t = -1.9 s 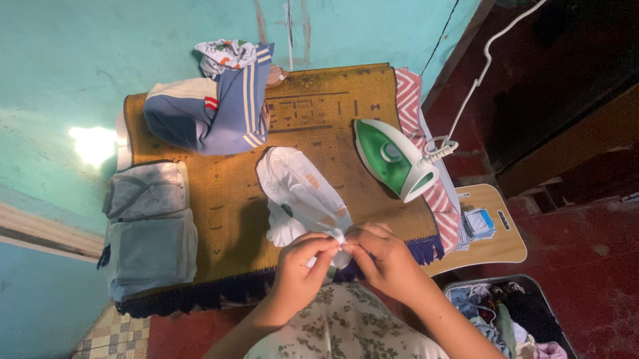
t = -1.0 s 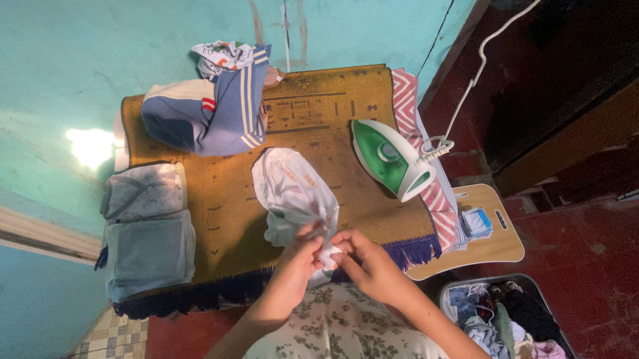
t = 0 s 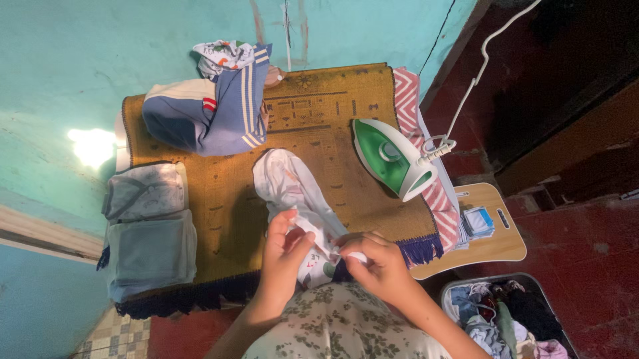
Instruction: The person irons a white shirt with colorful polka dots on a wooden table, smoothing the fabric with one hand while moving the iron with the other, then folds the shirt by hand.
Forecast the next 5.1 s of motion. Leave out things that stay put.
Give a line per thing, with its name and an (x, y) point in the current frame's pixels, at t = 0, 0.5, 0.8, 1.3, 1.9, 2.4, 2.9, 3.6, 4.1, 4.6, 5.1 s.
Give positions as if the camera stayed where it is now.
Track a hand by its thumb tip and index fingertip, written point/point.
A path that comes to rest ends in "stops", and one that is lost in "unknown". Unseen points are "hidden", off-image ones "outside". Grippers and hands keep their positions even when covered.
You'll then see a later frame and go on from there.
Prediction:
white shirt with colorful polka dots: (300, 207) (300, 204) (300, 204) (300, 204) (299, 203) (301, 204) (302, 205) (304, 209) (310, 216) (314, 214) (304, 209)
left hand: (309, 238)/(297, 214) (327, 246)/(318, 226) (327, 248)/(320, 230) (333, 255)/(324, 235) (329, 250)/(320, 228) (330, 249)/(332, 238) (334, 253)/(333, 242) (323, 251)/(320, 240) (287, 229)/(280, 216) (266, 217)/(262, 203) (325, 239)/(328, 226)
right hand: (348, 258)/(344, 251) (349, 257)/(346, 249) (349, 258)/(347, 250) (349, 258)/(350, 250) (352, 252)/(349, 244) (347, 253)/(344, 248) (350, 256)/(347, 249) (360, 251)/(353, 231) (382, 242)/(378, 230) (389, 238)/(386, 229) (357, 252)/(353, 247)

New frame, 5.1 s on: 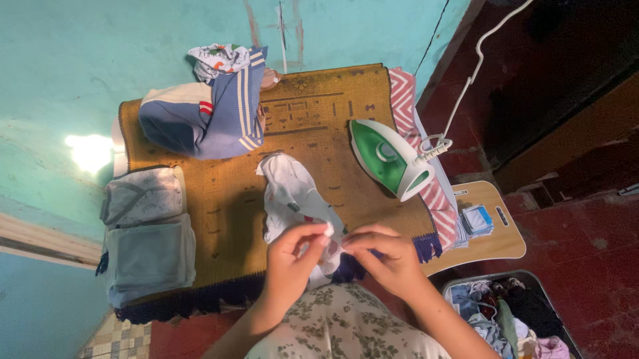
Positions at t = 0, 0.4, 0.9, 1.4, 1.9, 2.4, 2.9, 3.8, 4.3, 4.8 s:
white shirt with colorful polka dots: (300, 209) (299, 207) (300, 208) (298, 207) (297, 210) (295, 212) (290, 212) (329, 168) (309, 218) (304, 225)
left hand: (321, 239)/(324, 227) (332, 246)/(330, 235) (332, 250)/(331, 241) (334, 267)/(328, 257) (321, 274)/(317, 273) (317, 268)/(318, 267) (316, 259)/(317, 253) (288, 221)/(282, 219) (241, 189)/(217, 174) (249, 258)/(234, 254)
right hand: (353, 252)/(349, 247) (348, 249)/(350, 246) (352, 249)/(347, 241) (341, 265)/(331, 247) (337, 273)/(331, 261) (328, 266)/(328, 256) (328, 264)/(331, 258) (390, 80)/(386, 89) (364, 148)/(371, 129) (376, 226)/(378, 217)

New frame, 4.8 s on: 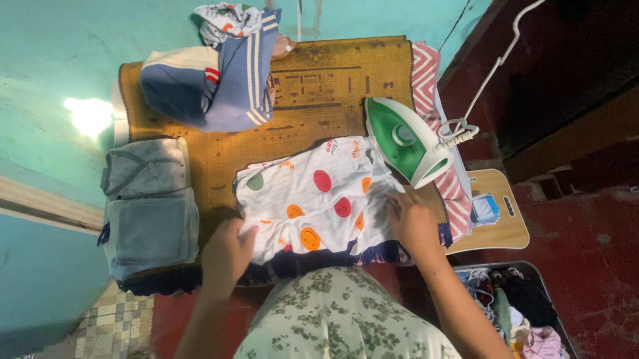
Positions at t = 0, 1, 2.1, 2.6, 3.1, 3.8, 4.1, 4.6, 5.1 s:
white shirt with colorful polka dots: (315, 199) (290, 157) (291, 127) (300, 179) (303, 170) (307, 168) stops
green and white iron: (405, 141) (405, 141) (405, 141) (405, 141) (403, 123) (406, 111) stops
left hand: (258, 229)/(243, 223) (96, 97)/(110, 86) (147, 156)/(148, 147) (215, 254)/(209, 233) (322, 190)/(320, 191) (344, 117)/(331, 102) (363, 138)/(360, 118) (362, 136)/(354, 126) (347, 117)/(346, 109)
right hand: (390, 206)/(393, 197) (432, 99)/(447, 71) (436, 156)/(430, 149) (404, 221)/(397, 205) (400, 108)/(409, 96) (378, 176)/(381, 161) (380, 173)/(387, 161) (383, 169)/(381, 160) (380, 167)/(386, 155)

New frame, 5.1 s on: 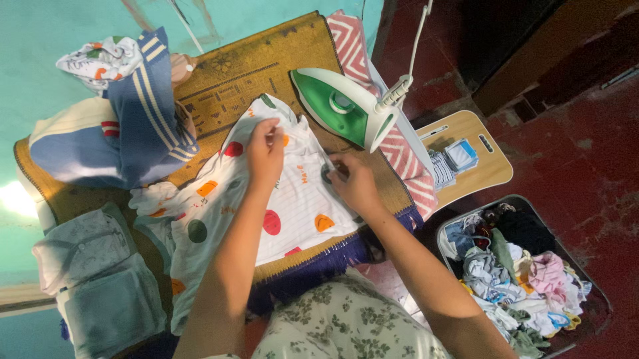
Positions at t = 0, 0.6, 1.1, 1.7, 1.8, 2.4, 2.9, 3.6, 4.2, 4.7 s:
white shirt with colorful polka dots: (255, 199) (249, 204) (248, 205) (247, 205) (246, 205) (253, 206) (235, 214) (231, 219) (241, 204) (244, 209)
left hand: (282, 130)/(278, 121) (249, 257)/(237, 250) (205, 292)/(204, 280) (182, 246)/(177, 232) (190, 244)/(182, 233) (180, 244)/(181, 239) (185, 322)/(187, 313) (241, 261)/(248, 250) (320, 166)/(317, 162) (326, 164)/(328, 151)
right hand: (335, 172)/(337, 158) (340, 213)/(349, 189) (355, 182)/(355, 181) (303, 226)/(296, 206) (265, 257)/(260, 238) (225, 302)/(210, 288) (230, 315)/(210, 302) (344, 199)/(344, 193) (342, 211)/(348, 194) (343, 215)/(357, 196)

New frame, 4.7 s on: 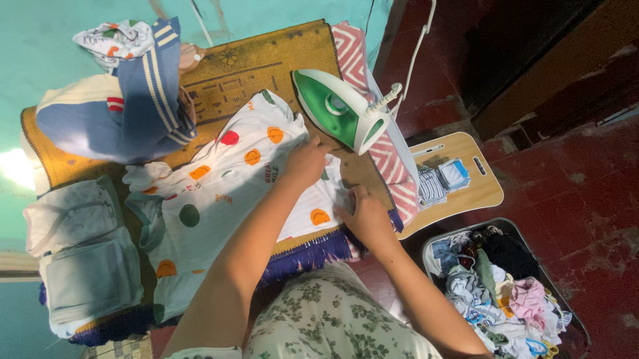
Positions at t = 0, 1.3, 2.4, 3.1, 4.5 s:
white shirt with colorful polka dots: (243, 194) (243, 197) (224, 219) (245, 199) (227, 202)
green and white iron: (338, 109) (338, 109) (249, 203) (233, 207) (223, 226)
left hand: (326, 161)/(329, 149) (318, 202)/(309, 178) (155, 229)/(151, 221) (174, 221)/(176, 217) (182, 271)/(177, 279)
right hand: (337, 210)/(352, 193) (331, 217)/(339, 199) (220, 214)/(247, 174) (206, 224)/(245, 195) (201, 253)/(219, 208)

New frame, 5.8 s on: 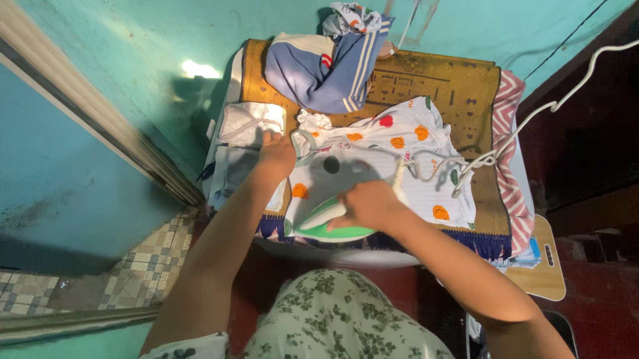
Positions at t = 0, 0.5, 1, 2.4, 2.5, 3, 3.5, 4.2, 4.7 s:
white shirt with colorful polka dots: (377, 172) (377, 172) (377, 172) (365, 179) (362, 178) (369, 184) (369, 184) (369, 187) (380, 178)
green and white iron: (341, 217) (339, 183) (397, 198) (446, 226) (446, 225) (478, 214) (432, 182) (402, 169) (418, 209)
left hand: (286, 154)/(288, 150) (284, 158)/(286, 152) (329, 175)/(331, 173) (423, 172)/(424, 170) (428, 180)/(426, 168) (399, 154)/(400, 149) (358, 159)/(351, 150) (329, 155)/(323, 153) (340, 183)/(335, 169)
right hand: (332, 233)/(353, 210) (322, 189)/(348, 172) (385, 205)/(410, 192) (431, 210)/(456, 216) (433, 212)/(456, 217) (464, 196)/(488, 200) (418, 169)/(442, 168) (389, 164)/(407, 153) (404, 199)/(426, 196)

